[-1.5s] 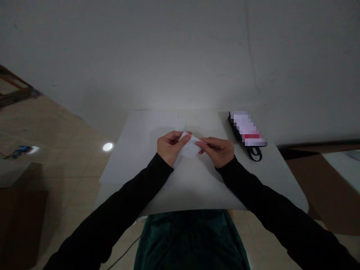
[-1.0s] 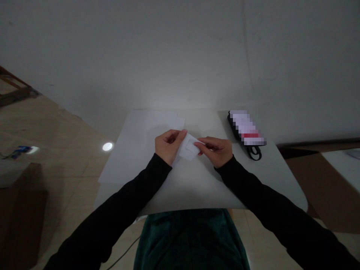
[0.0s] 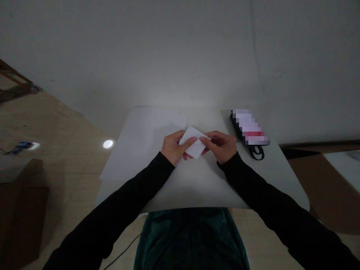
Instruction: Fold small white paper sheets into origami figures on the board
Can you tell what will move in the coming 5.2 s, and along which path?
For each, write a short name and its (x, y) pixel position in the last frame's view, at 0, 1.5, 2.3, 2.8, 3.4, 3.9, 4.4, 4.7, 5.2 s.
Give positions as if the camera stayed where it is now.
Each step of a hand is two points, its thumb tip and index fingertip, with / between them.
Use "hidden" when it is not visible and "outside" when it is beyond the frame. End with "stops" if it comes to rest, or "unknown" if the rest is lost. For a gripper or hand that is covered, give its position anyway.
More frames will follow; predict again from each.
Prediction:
left hand: (198, 139)/(195, 139) (190, 136)/(192, 133) (187, 156)/(191, 153) (189, 157)/(193, 149) (189, 153)/(194, 141) (183, 147)/(189, 145) (186, 141)/(186, 141) (190, 140)/(188, 144) (193, 137)/(186, 138)
right hand: (200, 139)/(201, 139) (202, 137)/(200, 143) (198, 151)/(196, 146) (198, 153)/(196, 150) (200, 149)/(196, 148) (202, 146)/(198, 144) (201, 141)/(202, 140) (199, 140)/(202, 139) (199, 138)/(202, 139)

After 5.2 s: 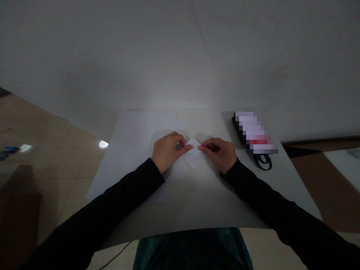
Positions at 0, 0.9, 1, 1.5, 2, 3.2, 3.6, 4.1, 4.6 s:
small folded white origami paper: (193, 153) (197, 153) (197, 153) (197, 154) (202, 155) (202, 155) (204, 156) (201, 157) (200, 156)
left hand: (193, 146)/(184, 146) (193, 149)/(195, 143) (193, 148)/(196, 142) (193, 147)/(196, 141) (196, 153)/(199, 149) (192, 157)/(202, 150) (192, 157)/(202, 150) (192, 158)/(200, 151) (197, 172)/(197, 157)
right hand: (199, 147)/(202, 147) (203, 146)/(203, 148) (203, 146)/(204, 148) (201, 145)/(205, 149) (206, 146)/(208, 145) (209, 158)/(201, 155) (215, 157)/(209, 153) (209, 162)/(198, 156) (211, 162)/(199, 156)

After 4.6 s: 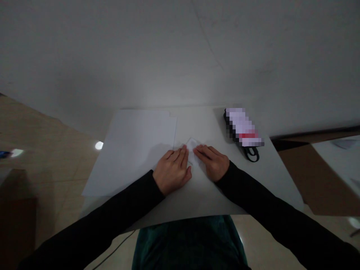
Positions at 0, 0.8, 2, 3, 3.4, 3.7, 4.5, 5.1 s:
small folded white origami paper: (192, 151) (194, 154) (180, 156) (188, 148) (188, 145) (188, 145) (189, 148) (190, 150)
left hand: (190, 166)/(190, 152) (194, 155)/(192, 141) (183, 151)/(173, 127) (188, 165)/(189, 152) (188, 151)/(185, 154) (189, 150)/(184, 152) (192, 152)/(186, 147) (191, 152)/(182, 139)
right hand: (203, 157)/(192, 151) (206, 155)/(198, 150) (198, 157)/(187, 151) (198, 160)/(196, 149) (198, 153)/(198, 152) (197, 153)/(199, 154) (196, 152)/(200, 153) (196, 155)/(203, 147)

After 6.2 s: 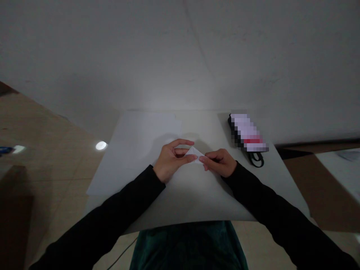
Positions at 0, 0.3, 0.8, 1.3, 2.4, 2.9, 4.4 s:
small folded white origami paper: (194, 154) (194, 153) (193, 161) (192, 163) (201, 144) (197, 147) (195, 158)
left hand: (197, 157)/(193, 145) (199, 159)/(196, 146) (199, 174)/(200, 164) (200, 177)/(202, 168) (190, 144)/(191, 142) (188, 143)/(192, 140) (201, 162)/(201, 146)
right hand: (199, 160)/(207, 171) (199, 162)/(213, 173) (198, 169)/(213, 177) (198, 173)/(212, 179) (207, 149)/(214, 165) (205, 150)/(206, 166) (200, 163)/(196, 152)

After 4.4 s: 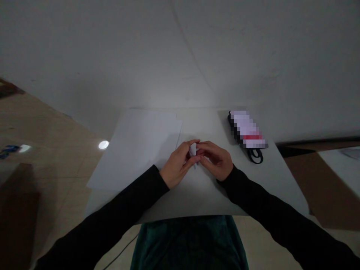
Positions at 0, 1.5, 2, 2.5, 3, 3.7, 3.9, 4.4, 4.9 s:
left hand: (200, 157)/(200, 142) (193, 151)/(190, 144) (199, 154)/(194, 143) (198, 156)/(196, 149) (196, 150)/(197, 156) (196, 151)/(195, 159) (195, 152)/(195, 159) (198, 153)/(197, 153) (196, 150)/(198, 146)
right hand: (199, 159)/(195, 148) (203, 153)/(201, 149) (197, 157)/(195, 149) (202, 149)/(202, 146) (199, 155)/(202, 155) (199, 155)/(201, 155) (197, 154)/(202, 156) (206, 149)/(204, 155) (204, 153)/(199, 157)

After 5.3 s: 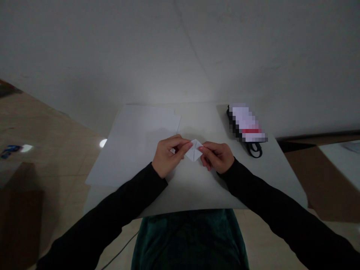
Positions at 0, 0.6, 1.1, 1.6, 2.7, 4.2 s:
small folded white origami paper: (194, 150) (196, 151) (200, 155) (193, 155) (193, 158) (180, 144)
left hand: (193, 145)/(193, 148) (195, 151)/(194, 148) (195, 155)/(196, 152) (191, 156)/(190, 154) (192, 157)/(191, 159) (172, 142)/(170, 143)
right hand: (200, 149)/(201, 161) (199, 150)/(196, 145) (199, 154)/(197, 154) (202, 152)/(197, 153) (197, 158)/(194, 159) (187, 148)/(187, 147)

